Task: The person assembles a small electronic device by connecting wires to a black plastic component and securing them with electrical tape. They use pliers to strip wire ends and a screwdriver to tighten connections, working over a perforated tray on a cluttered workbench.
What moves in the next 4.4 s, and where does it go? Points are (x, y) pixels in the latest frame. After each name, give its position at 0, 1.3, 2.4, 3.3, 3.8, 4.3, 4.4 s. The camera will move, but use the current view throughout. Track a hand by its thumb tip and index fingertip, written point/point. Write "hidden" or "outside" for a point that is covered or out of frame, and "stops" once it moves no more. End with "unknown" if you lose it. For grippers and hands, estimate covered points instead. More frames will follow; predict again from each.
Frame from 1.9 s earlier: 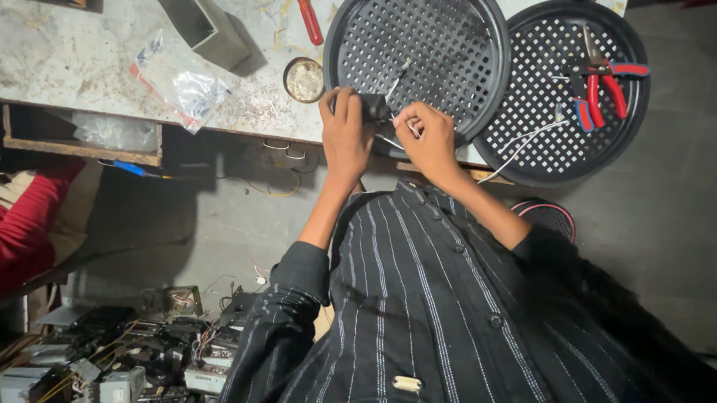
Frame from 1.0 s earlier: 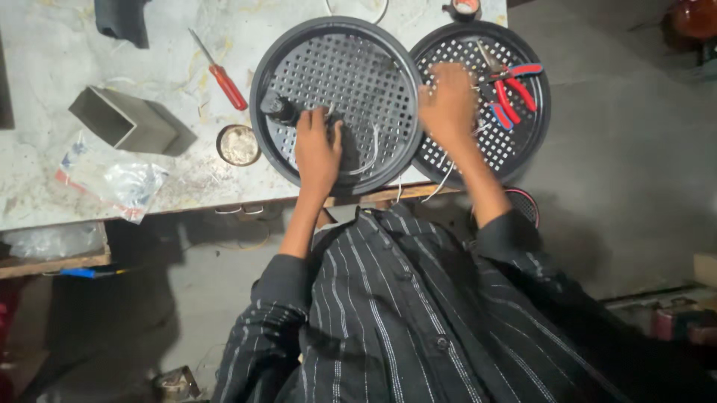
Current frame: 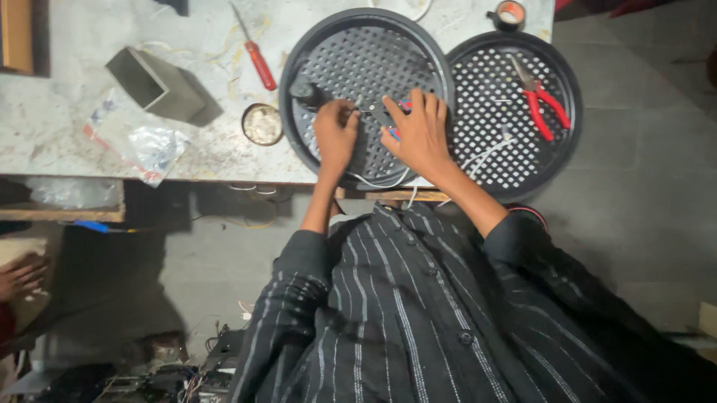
red and blue wire stripper: (388, 115) (373, 101) (365, 111) (412, 63) (452, 98) (488, 130) (488, 130)
white wire with small circuit board: (361, 113) (360, 103) (353, 107) (355, 106) (349, 122) (351, 112) (351, 113)
left hand: (361, 115)/(355, 108) (360, 102)/(356, 95) (351, 106)/(349, 100) (354, 107)/(349, 102) (337, 126)/(334, 117) (351, 116)/(346, 110) (348, 114)/(346, 108)
right hand: (387, 131)/(390, 97) (388, 118)/(391, 94) (376, 121)/(377, 92) (413, 69)/(411, 66) (470, 125)/(493, 101) (345, 108)/(337, 102) (346, 108)/(338, 103)

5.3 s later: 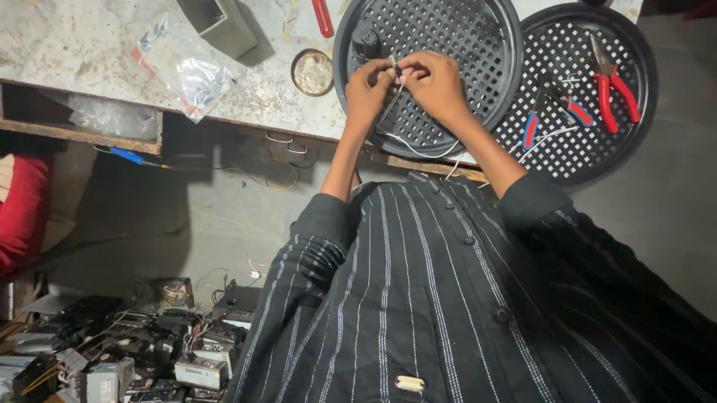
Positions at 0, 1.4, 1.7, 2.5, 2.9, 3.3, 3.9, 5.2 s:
left hand: (399, 60)/(400, 53) (397, 55)/(401, 62) (396, 57)/(399, 63) (400, 64)/(403, 63) (401, 61)/(406, 59) (404, 66)/(407, 63) stops
right hand: (399, 68)/(393, 57) (391, 71)/(392, 64) (390, 77)/(395, 68) (399, 69)/(408, 64) (400, 61)/(411, 56) (402, 74)/(407, 68) (412, 70)/(413, 68) (407, 67)/(422, 64)

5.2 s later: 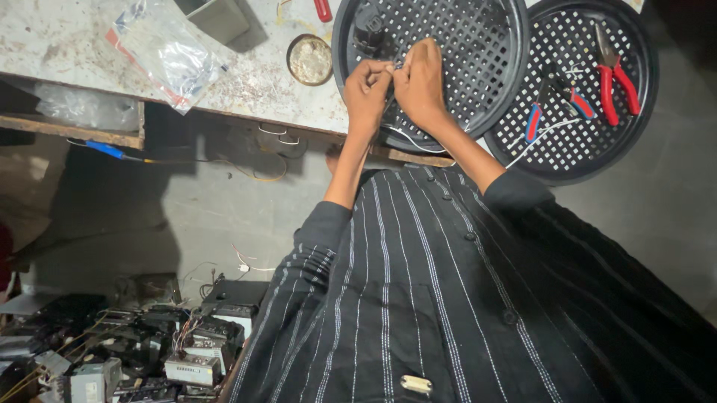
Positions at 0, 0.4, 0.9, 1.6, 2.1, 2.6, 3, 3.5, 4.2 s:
white wire with small circuit board: (393, 84) (395, 86) (397, 98) (400, 97) (397, 90) (380, 84) (377, 69) (387, 68) (380, 96)
left hand: (391, 61)/(393, 60) (387, 65)/(391, 64) (393, 68)/(398, 69) (396, 67)/(399, 69) (389, 73)/(387, 67) (381, 86)/(375, 78) (378, 72)/(374, 66) (383, 49)/(388, 52) (377, 90)/(379, 76)
right hand: (392, 60)/(407, 56) (402, 69)/(409, 61) (409, 77)/(410, 76) (409, 81)/(412, 78) (500, 69)/(503, 61) (567, 145)/(572, 136) (515, 81)/(515, 75) (393, 62)/(395, 55) (392, 90)/(391, 81)

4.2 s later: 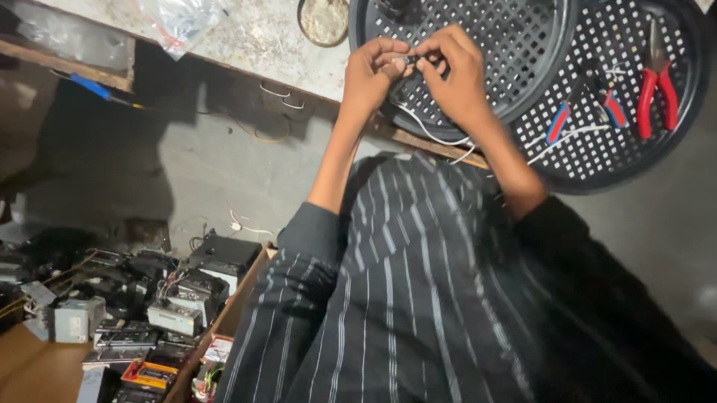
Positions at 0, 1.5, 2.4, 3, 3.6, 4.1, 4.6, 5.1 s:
white wire with small circuit board: (407, 67) (413, 89) (414, 86) (422, 81) (419, 83) (416, 88) (416, 77) (411, 76)
left hand: (404, 60)/(408, 43) (402, 84)/(404, 82) (403, 83)/(407, 81) (419, 70)/(420, 67) (406, 67)/(404, 65) (402, 76)/(401, 68) (405, 65)/(410, 72) (402, 53)/(399, 83)
right hand: (422, 62)/(422, 51) (426, 90)/(427, 77) (428, 82)/(426, 70) (425, 76)/(430, 62) (437, 90)/(435, 78) (433, 88)/(434, 79) (429, 84)/(431, 68) (423, 80)/(422, 65)

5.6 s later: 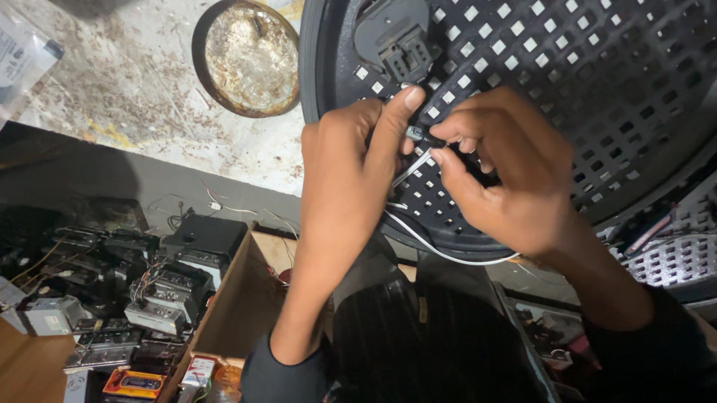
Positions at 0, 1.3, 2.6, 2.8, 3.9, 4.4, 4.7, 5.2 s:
white wire with small circuit board: (425, 142) (428, 138) (431, 162) (427, 163) (426, 135) (412, 97) (408, 84) (447, 23)
left hand: (413, 96)/(400, 151) (410, 120)/(410, 138) (417, 173)/(420, 157) (411, 175)/(415, 152) (409, 130)/(424, 127) (400, 82)/(414, 88) (397, 57)/(407, 68) (441, 42)/(455, 6)
right hand: (436, 150)/(441, 132) (445, 139)/(456, 123) (442, 164)/(455, 165) (442, 166)/(447, 166) (433, 137)/(439, 144) (428, 103)/(440, 110) (426, 95)/(433, 100) (464, 24)/outside

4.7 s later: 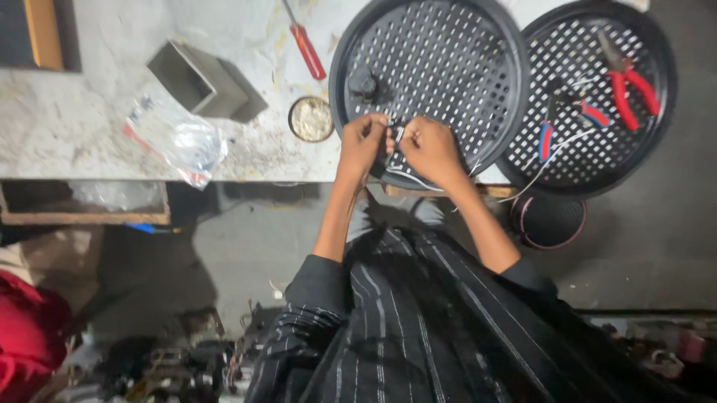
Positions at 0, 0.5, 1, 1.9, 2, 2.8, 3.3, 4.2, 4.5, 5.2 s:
white wire with small circuit board: (395, 131) (405, 94) (401, 88) (405, 87) (405, 86) (400, 95) (414, 99) (424, 90) (417, 83) (405, 83)
left hand: (384, 119)/(392, 124) (406, 104)/(406, 85) (399, 95)/(392, 77) (392, 75)/(391, 68) (394, 76)/(388, 72) (396, 91)/(394, 84) (404, 101)/(400, 97) (411, 109)/(405, 101) (409, 101)/(403, 95) (400, 83)/(398, 80)
right hand: (408, 133)/(413, 134) (413, 90)/(405, 76) (402, 73)/(405, 76) (421, 79)/(414, 80) (422, 80)/(416, 81) (407, 92)/(398, 76) (426, 86)/(426, 60) (437, 74)/(429, 68) (429, 59)/(415, 58) (405, 69)/(408, 63)

